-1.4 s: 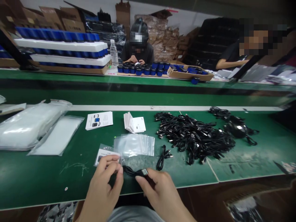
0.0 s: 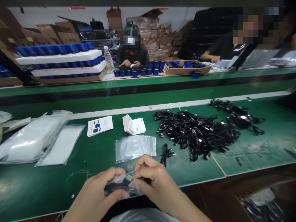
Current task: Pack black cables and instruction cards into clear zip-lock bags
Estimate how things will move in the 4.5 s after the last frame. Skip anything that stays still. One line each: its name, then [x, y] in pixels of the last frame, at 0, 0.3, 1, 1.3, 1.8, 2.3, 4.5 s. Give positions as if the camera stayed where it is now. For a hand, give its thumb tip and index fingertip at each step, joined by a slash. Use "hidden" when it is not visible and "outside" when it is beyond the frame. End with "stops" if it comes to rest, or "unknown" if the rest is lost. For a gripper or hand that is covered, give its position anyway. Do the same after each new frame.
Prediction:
clear zip-lock bag with instruction card: [123, 184] [125, 193] [129, 182] [130, 181] [132, 181] [129, 177] hidden
coiled black USB cable: [119, 186] [121, 188] [127, 182] [129, 181] [130, 181] [130, 177] hidden
left hand: [123, 187]/[125, 173] [131, 183]/[130, 187] [121, 169]/[122, 170] [120, 170]/[123, 175] [122, 167]/[123, 173] [122, 168]/[126, 171] unknown
right hand: [134, 181]/[131, 187] [135, 177]/[130, 186] [144, 166]/[141, 157] [143, 168]/[141, 160] [140, 166]/[140, 174] [130, 176]/[128, 177] [137, 162]/[131, 160]

